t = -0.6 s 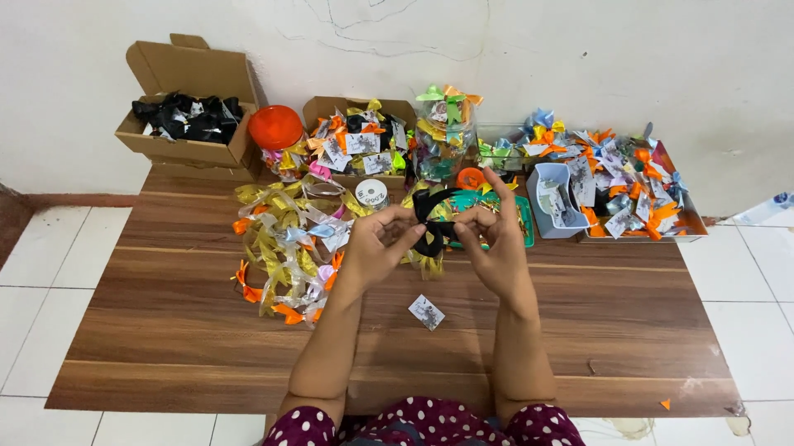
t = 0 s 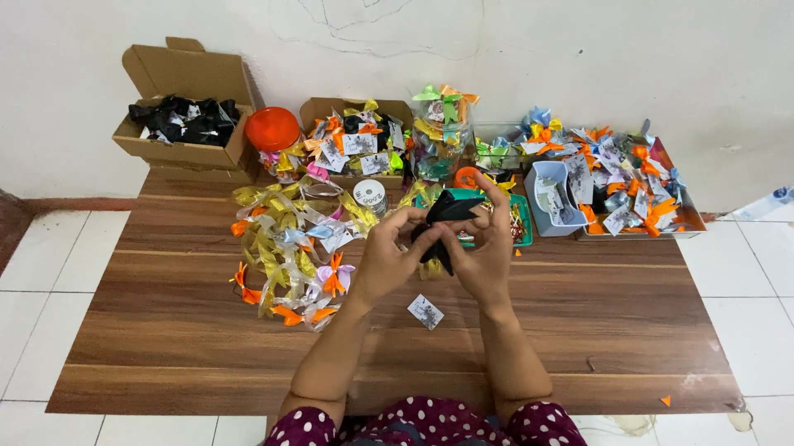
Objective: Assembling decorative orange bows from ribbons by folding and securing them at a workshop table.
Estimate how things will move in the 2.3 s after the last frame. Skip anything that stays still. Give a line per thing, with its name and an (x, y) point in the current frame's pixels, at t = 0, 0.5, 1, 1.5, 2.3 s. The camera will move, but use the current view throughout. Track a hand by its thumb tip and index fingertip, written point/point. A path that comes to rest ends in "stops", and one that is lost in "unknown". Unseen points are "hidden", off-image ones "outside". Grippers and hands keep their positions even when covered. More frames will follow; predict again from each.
left hand: (438, 230)/(437, 220) (437, 227)/(430, 224) (434, 236)/(429, 229) (423, 221)/(419, 217) (426, 228)/(423, 222)
right hand: (439, 224)/(484, 170) (442, 230)/(476, 174) (455, 224)/(463, 185) (447, 227)/(474, 202) (438, 233)/(453, 197)

